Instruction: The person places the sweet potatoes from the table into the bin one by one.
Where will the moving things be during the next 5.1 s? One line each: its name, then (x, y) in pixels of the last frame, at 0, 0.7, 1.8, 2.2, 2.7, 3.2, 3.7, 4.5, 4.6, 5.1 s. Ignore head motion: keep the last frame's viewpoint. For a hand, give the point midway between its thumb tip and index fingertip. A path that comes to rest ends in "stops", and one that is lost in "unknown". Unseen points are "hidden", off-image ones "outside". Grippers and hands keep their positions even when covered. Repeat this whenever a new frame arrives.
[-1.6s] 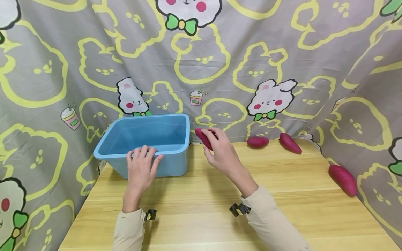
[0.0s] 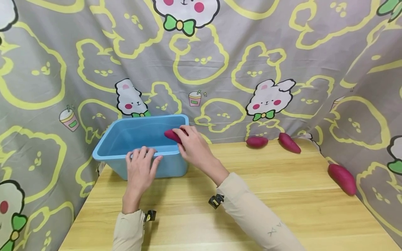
slender purple sweet potato: (174, 136) (167, 136) (152, 144) (146, 147) stops
right hand: (175, 137) (165, 138) (163, 141) (168, 141) (184, 141) (203, 141) (219, 142) (240, 137) (241, 138) (248, 140)

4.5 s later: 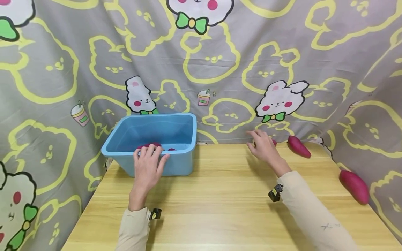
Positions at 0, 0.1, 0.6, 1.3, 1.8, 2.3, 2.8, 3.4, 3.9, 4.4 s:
right hand: (248, 138) (250, 139) (257, 142) (263, 144) (261, 144) (262, 144) (262, 143) (261, 141) (262, 140) (262, 137)

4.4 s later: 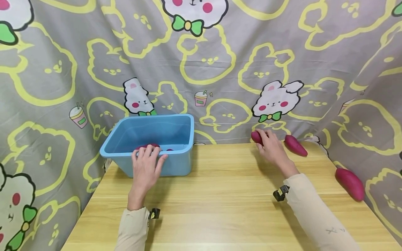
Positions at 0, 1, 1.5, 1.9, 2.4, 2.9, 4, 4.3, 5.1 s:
short plump purple sweet potato: (259, 138) (254, 136) (253, 135) (252, 134) (249, 133) (244, 133) (229, 132) (226, 132) (215, 131)
right hand: (258, 136) (252, 135) (252, 134) (252, 133) (248, 132) (242, 133) (227, 131) (223, 131) (212, 130)

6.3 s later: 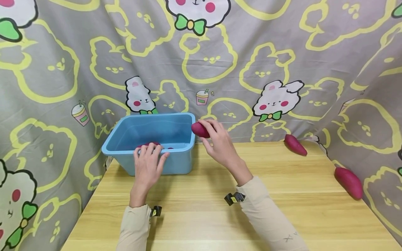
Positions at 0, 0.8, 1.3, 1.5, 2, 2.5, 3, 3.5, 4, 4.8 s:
short plump purple sweet potato: (201, 130) (192, 132) (186, 132) (184, 132) (178, 133) (176, 135) (182, 140) (187, 145) stops
right hand: (199, 130) (190, 132) (185, 132) (183, 132) (177, 133) (175, 134) (174, 136) (178, 142) (190, 144) (219, 148)

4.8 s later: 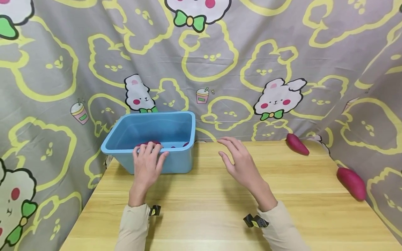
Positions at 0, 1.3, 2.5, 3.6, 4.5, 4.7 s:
right hand: (218, 148) (264, 141) (302, 137) (339, 143) (353, 155) (353, 159)

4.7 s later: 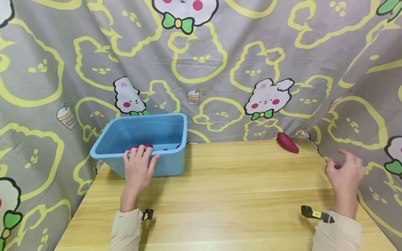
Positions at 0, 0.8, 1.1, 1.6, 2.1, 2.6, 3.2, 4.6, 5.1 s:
large purple sweet potato: (342, 178) (340, 178) (339, 177) (337, 177) (337, 177) (338, 176) (336, 172) (335, 157) (333, 152)
right hand: (339, 156) (339, 166) (337, 168) (337, 171) (337, 172) (337, 172) (335, 167) (338, 153) (336, 148)

